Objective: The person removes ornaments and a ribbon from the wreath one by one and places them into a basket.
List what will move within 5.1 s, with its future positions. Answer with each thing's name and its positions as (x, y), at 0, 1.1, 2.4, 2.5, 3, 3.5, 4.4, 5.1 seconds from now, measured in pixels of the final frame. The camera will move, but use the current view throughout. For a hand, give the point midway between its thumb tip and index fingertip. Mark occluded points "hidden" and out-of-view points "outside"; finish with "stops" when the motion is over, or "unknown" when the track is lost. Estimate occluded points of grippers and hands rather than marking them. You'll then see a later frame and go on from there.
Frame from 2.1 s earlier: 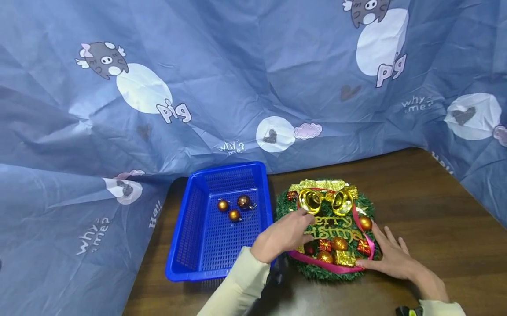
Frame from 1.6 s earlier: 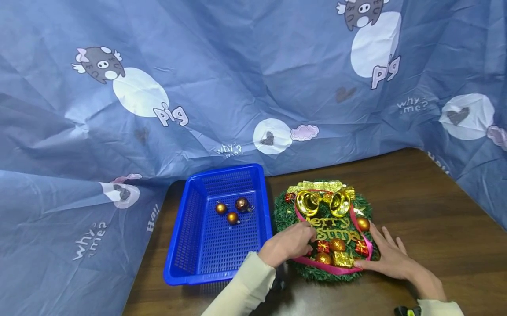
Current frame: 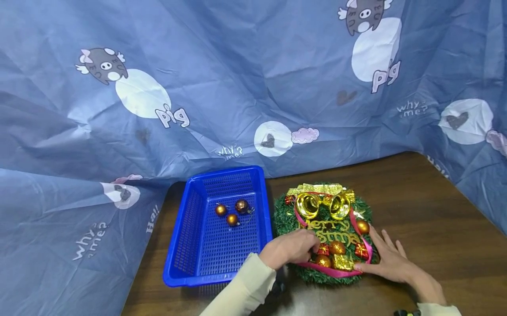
small dark red ball ornament: hidden hidden (289, 209) (288, 210) (269, 197) (234, 190) hidden hidden
left hand: (303, 248) (306, 239) (291, 212) (288, 209) (269, 196) (235, 189) (215, 209) (212, 218)

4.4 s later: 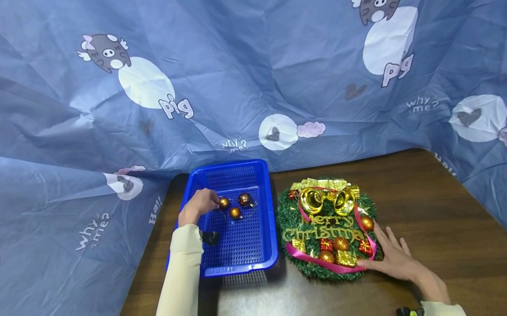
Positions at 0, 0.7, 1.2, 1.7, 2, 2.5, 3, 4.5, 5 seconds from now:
left hand: (218, 203) (215, 211) (213, 204) (237, 188) (262, 191) (297, 205) (319, 225) (322, 252) (326, 255)

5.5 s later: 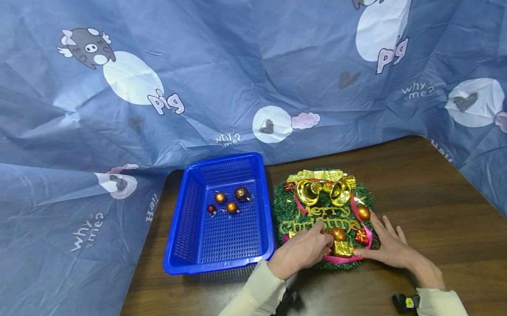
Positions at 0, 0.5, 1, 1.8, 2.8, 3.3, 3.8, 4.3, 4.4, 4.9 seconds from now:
gold ball ornament: (326, 249) (326, 249) (324, 243) (298, 208) (245, 183) (245, 199) hidden hidden hidden (251, 215)
left hand: (323, 246) (323, 247) (322, 239) (298, 205) (245, 181) (245, 194) (250, 207) (253, 210) (253, 210) (248, 197)

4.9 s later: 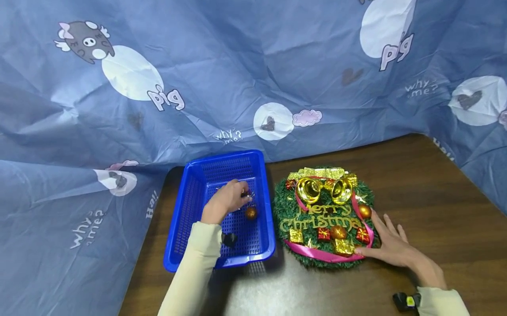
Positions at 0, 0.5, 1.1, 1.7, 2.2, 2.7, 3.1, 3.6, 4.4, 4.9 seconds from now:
gold ball ornament: (338, 233) (338, 233) (338, 233) (338, 233) (342, 232) (343, 233) (342, 232) (341, 223) (297, 181) (260, 168)
left hand: (249, 194) (271, 187) (308, 205) (332, 221) (341, 229) (340, 230) (338, 230) (337, 220) (295, 178) (258, 167)

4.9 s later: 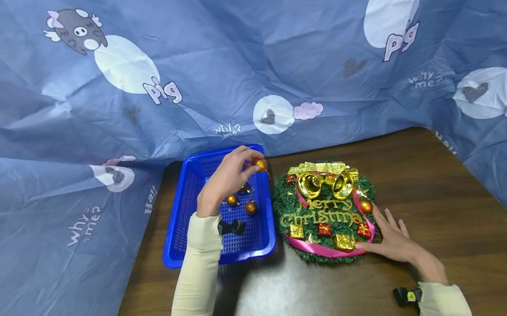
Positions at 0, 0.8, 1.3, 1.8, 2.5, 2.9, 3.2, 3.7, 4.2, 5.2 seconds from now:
gold ball ornament: (260, 164) (226, 190) (224, 206) stops
left hand: (258, 163) (227, 187) (225, 201) (226, 206) (227, 202) (233, 192) (254, 183) (312, 180) (341, 185) (365, 202)

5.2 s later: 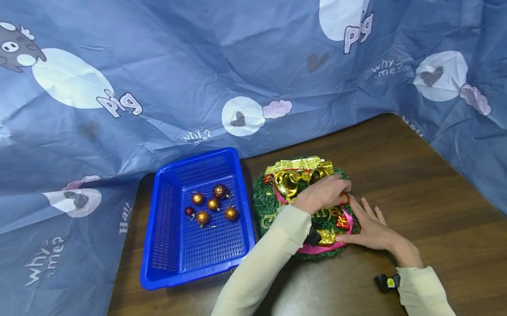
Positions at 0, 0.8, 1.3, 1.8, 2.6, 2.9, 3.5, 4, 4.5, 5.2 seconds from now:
gold ball ornament: (344, 197) (345, 199) (347, 195) (341, 183) (291, 167) (276, 166) (252, 166) (224, 172) (222, 191) (228, 182)
left hand: (340, 195) (342, 198) (344, 195) (340, 182) (292, 166) (277, 165) (252, 164) (224, 169) (224, 189) (223, 186)

